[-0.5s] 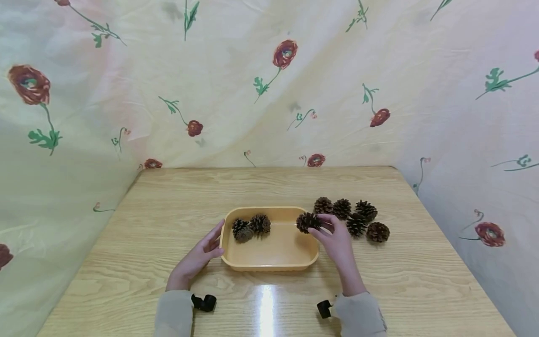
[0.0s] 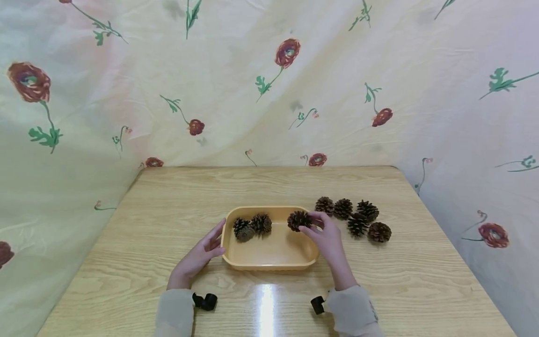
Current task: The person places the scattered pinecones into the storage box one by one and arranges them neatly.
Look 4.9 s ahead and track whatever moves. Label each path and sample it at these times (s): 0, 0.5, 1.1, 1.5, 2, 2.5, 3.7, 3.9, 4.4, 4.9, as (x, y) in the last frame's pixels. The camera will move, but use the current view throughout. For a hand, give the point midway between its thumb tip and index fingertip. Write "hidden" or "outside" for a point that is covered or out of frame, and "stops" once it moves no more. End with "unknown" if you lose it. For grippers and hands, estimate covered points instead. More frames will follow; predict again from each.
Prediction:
brown pinecone: (299, 221) (292, 220) (286, 222) (283, 223) stops
right hand: (313, 221) (305, 220) (298, 221) (297, 223) (295, 225) (294, 226) (297, 224) (296, 224) (296, 222) (299, 220)

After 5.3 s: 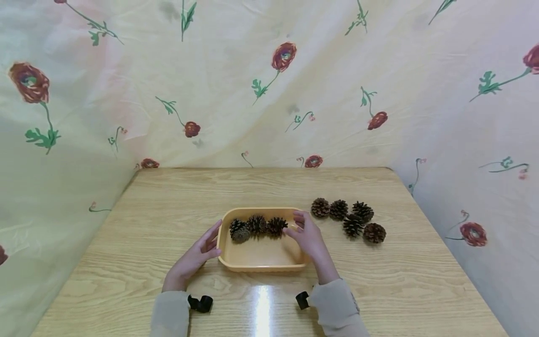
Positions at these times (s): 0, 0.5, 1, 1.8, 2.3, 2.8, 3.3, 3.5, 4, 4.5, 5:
right hand: (298, 220) (301, 220) (308, 222) (320, 225) (334, 226) (348, 224) (362, 223) (369, 223) (378, 226) (386, 229) (386, 229)

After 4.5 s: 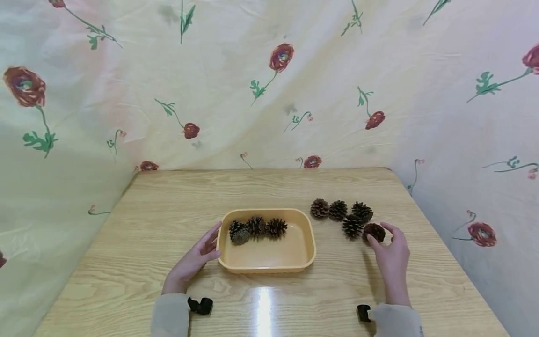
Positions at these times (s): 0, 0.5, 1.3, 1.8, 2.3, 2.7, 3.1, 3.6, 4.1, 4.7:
round brown pinecone: (374, 233) (374, 233) (373, 232) (373, 229) (373, 226) (368, 223) (353, 224) (336, 223) (319, 221) (303, 221)
right hand: (386, 230) (386, 230) (386, 230) (387, 227) (389, 223) (381, 221) (366, 222) (349, 221) (329, 218) (314, 219)

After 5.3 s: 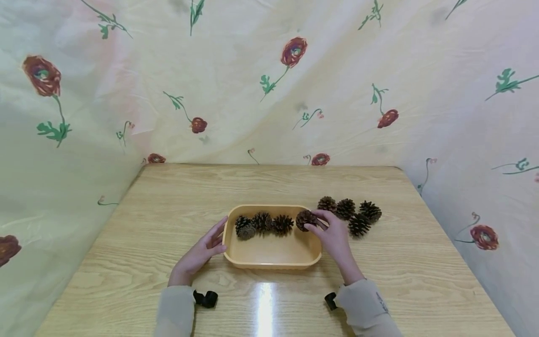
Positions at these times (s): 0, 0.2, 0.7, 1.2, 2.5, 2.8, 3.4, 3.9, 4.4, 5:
right hand: (317, 219) (317, 219) (316, 220) (317, 220) (319, 218) (318, 217) (322, 219) (328, 218) (338, 219) (353, 222)

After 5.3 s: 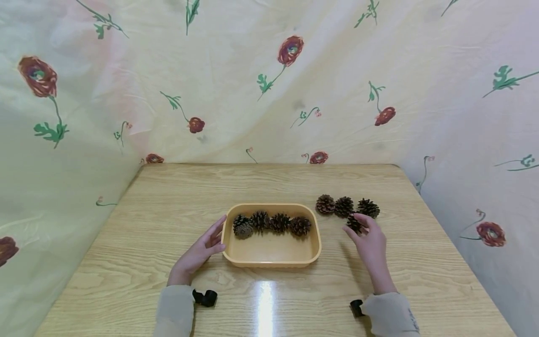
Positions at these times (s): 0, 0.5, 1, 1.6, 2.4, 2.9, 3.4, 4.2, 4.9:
dark brown pinecone: (356, 223) (356, 223) (356, 223) (359, 222) (356, 220) (352, 219) (349, 221) (320, 229) (282, 235)
right hand: (360, 221) (373, 220) (372, 220) (367, 223) (366, 221) (362, 221) (360, 222) (331, 230) (292, 235)

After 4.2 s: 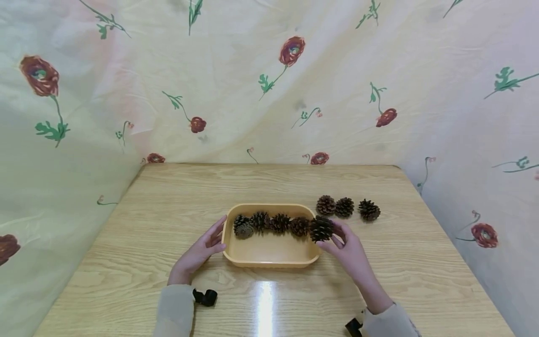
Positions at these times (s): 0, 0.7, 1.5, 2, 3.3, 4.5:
dark brown pinecone: (321, 229) (283, 235) (252, 240) (244, 243) (238, 246) (238, 246)
right hand: (332, 231) (292, 236) (262, 241) (252, 244) (255, 242) (290, 238)

